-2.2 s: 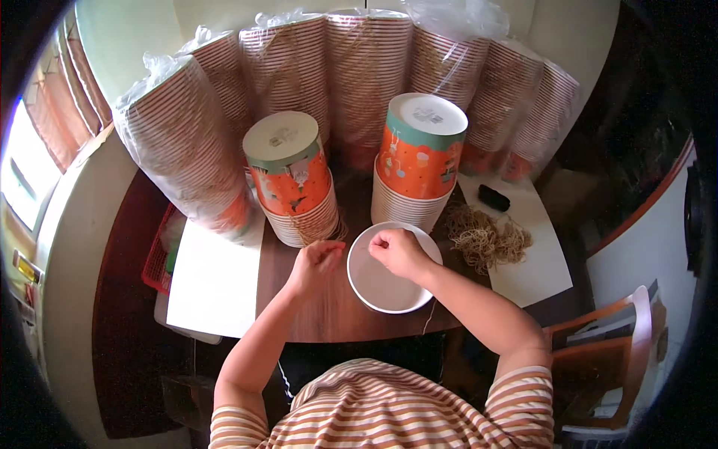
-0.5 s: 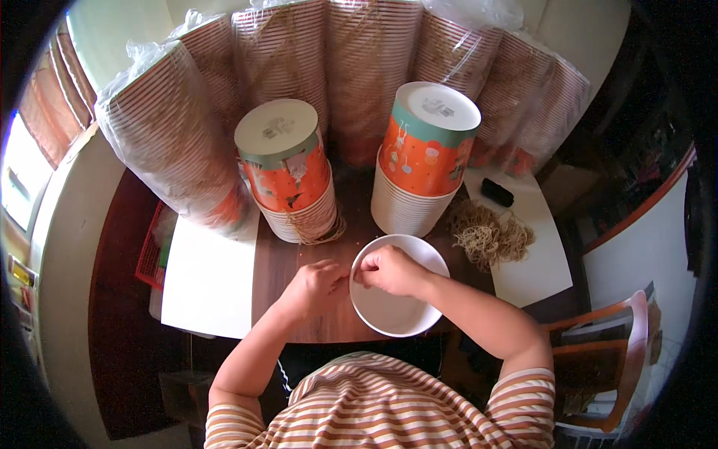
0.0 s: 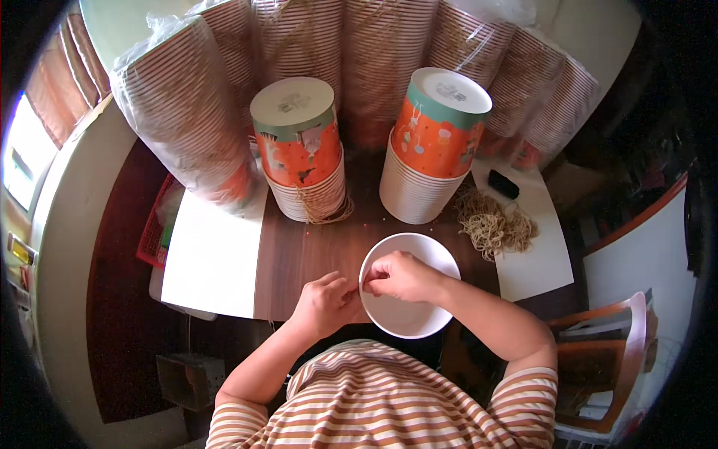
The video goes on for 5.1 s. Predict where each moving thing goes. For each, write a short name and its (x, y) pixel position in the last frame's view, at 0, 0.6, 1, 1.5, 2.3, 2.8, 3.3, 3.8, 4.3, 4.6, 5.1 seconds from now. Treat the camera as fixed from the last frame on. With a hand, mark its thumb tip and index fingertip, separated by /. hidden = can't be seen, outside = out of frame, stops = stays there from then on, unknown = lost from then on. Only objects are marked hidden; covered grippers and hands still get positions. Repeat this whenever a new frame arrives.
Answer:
orange paper bucket with white inside: (409, 285) (389, 265) (382, 253) (382, 256) (381, 255) (385, 269) (372, 249) stops
piece of twine: hidden (358, 304) (363, 308) (372, 309) (370, 311) (379, 312) (369, 293) (365, 297) (361, 299) (358, 302) (356, 305)
left hand: (356, 295)/(356, 289) (332, 311)/(333, 315) (345, 323)/(348, 325) (353, 322)/(355, 319) (353, 335)/(365, 326) (357, 301)/(365, 302) (343, 276)/(349, 274) (365, 317)/(371, 300) (354, 320)/(358, 310) (343, 319)/(353, 307) (355, 325)/(351, 295)
right hand: (367, 289)/(368, 286) (403, 318)/(402, 299) (374, 322)/(376, 317) (360, 328)/(359, 328) (370, 347)/(368, 352) (411, 309)/(410, 298) (384, 286)/(383, 277) (357, 338)/(348, 326) (379, 303)/(377, 292) (374, 306)/(370, 301) (371, 315)/(370, 311)

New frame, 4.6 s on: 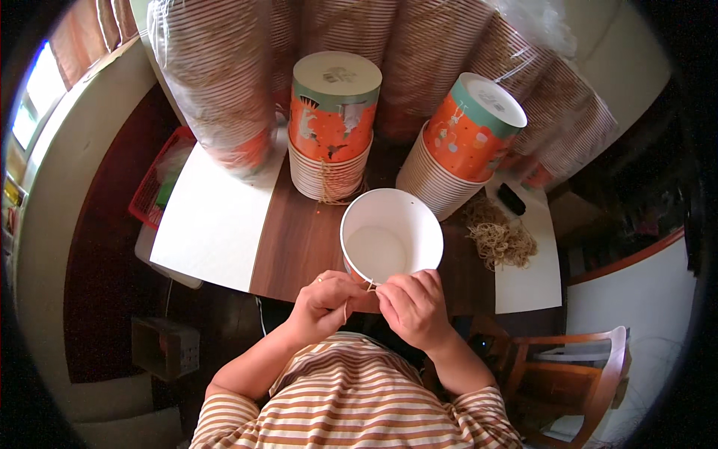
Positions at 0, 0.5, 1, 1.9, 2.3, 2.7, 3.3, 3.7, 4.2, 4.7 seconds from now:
orange paper bucket with white inside: (390, 239) (390, 240) (388, 240) (375, 230) (376, 231) (375, 231) (365, 227) (362, 228) (350, 225) (351, 226)
piece of twine: (369, 288) (364, 292) (360, 289) (359, 285) (354, 282) (355, 283) (353, 284) (349, 285) (351, 284) (350, 279)
left hand: (349, 305)/(363, 293) (359, 312)/(360, 281) (353, 298)/(349, 285) (353, 292)/(341, 274) (346, 296)/(343, 281) (343, 297)/(348, 286) (348, 294)/(350, 295) (348, 295)/(347, 297) (346, 290)/(346, 294) (348, 298)/(345, 286)
right hand: (384, 295)/(383, 289) (378, 304)/(380, 300) (370, 297)/(373, 290) (366, 294)/(365, 288) (368, 294)/(372, 282) (365, 292)/(364, 285) (356, 286)/(356, 281) (354, 293)/(348, 288) (360, 286)/(352, 284) (360, 285)/(352, 280)

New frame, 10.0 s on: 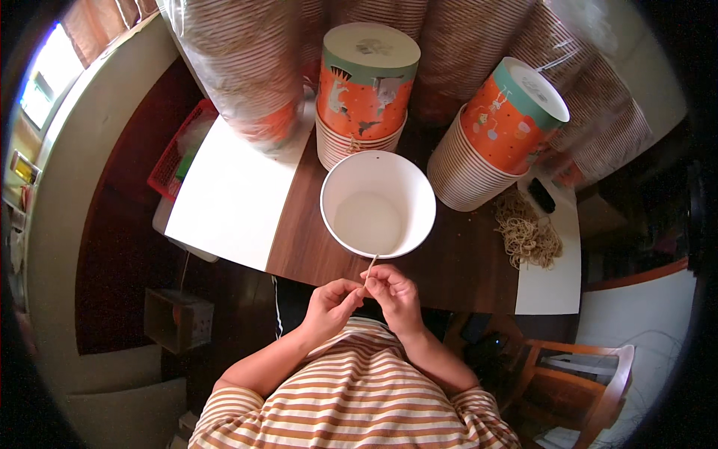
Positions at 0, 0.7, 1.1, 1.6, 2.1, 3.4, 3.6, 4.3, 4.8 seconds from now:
orange paper bucket with white inside: (377, 205) (377, 204) (377, 205) (374, 200) (371, 197) (427, 208) stops
piece of twine: (369, 271) (370, 278) (369, 278) (377, 282) (378, 281) (393, 302) (401, 300) (422, 282) (422, 280)
left hand: (361, 290)/(365, 291) (360, 304)/(363, 307) (363, 307)/(364, 308) (371, 313)/(371, 312) (373, 311)/(372, 313) (356, 299)/(370, 322) (348, 322)/(354, 333) (356, 325)/(362, 331) (359, 312)/(365, 325)
right hand: (370, 279)/(366, 275) (377, 263)/(373, 262) (374, 264)/(371, 263) (382, 249)/(376, 254) (380, 246)/(375, 249) (403, 295)/(405, 297) (419, 290)/(420, 292) (366, 327)/(359, 308) (374, 316)/(373, 312)

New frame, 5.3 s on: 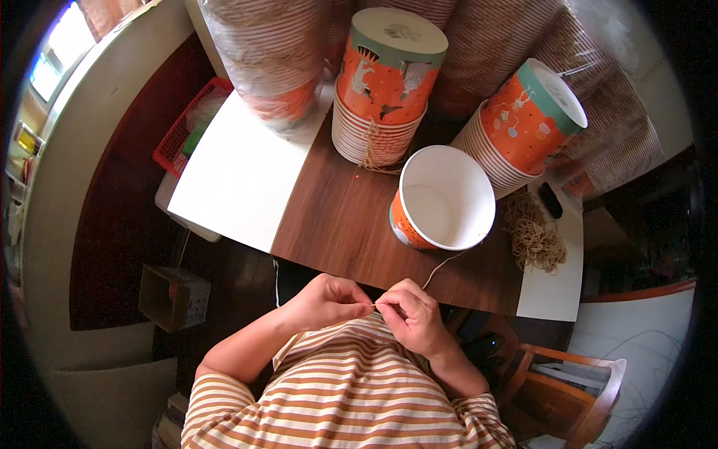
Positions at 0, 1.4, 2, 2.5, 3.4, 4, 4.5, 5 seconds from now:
orange paper bucket with white inside: (442, 200) (442, 200) (437, 217) (431, 229) (428, 231) (430, 231) (431, 231) (443, 232)
piece of twine: (433, 273) (453, 262) (434, 220) (479, 229) (386, 230) (386, 228) (374, 229) (385, 268)
left hand: (368, 308)/(370, 310) (374, 299)/(387, 290) (389, 203)/(394, 180) (362, 236)/(364, 219) (362, 234)/(362, 225) (364, 239)/(365, 226) (365, 236)/(365, 227) (360, 277)/(362, 274)
right hand: (380, 304)/(383, 300) (405, 297)/(408, 296) (434, 224)/(435, 222) (395, 227)/(398, 227) (391, 228)/(390, 227) (391, 229)/(390, 227) (385, 233)/(384, 227) (415, 290)/(413, 257)

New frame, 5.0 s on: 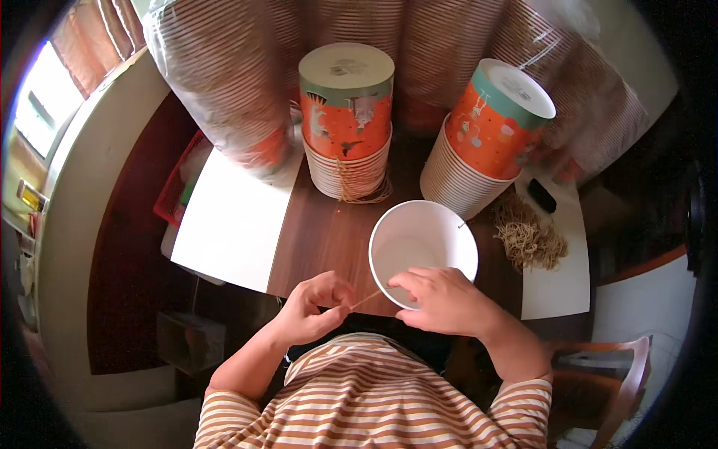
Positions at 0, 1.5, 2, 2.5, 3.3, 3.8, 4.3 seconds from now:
orange paper bucket with white inside: (423, 254) (416, 257) (417, 258) (417, 258) (404, 249) (368, 239) (363, 239)
piece of twine: (368, 297) (379, 291) (381, 295) (384, 301) (378, 300) (371, 283) (365, 278)
left hand: (346, 308)/(347, 306) (373, 299)/(373, 296) (370, 308)/(373, 300) (370, 311)/(373, 304) (369, 310)/(367, 304) (361, 303)/(358, 299) (360, 305)/(358, 300)
right hand: (401, 314)/(395, 283) (396, 298)/(391, 291) (393, 308)/(393, 297) (395, 309)/(396, 303) (394, 311)/(396, 308) (379, 297)/(368, 294) (379, 297)/(367, 293)

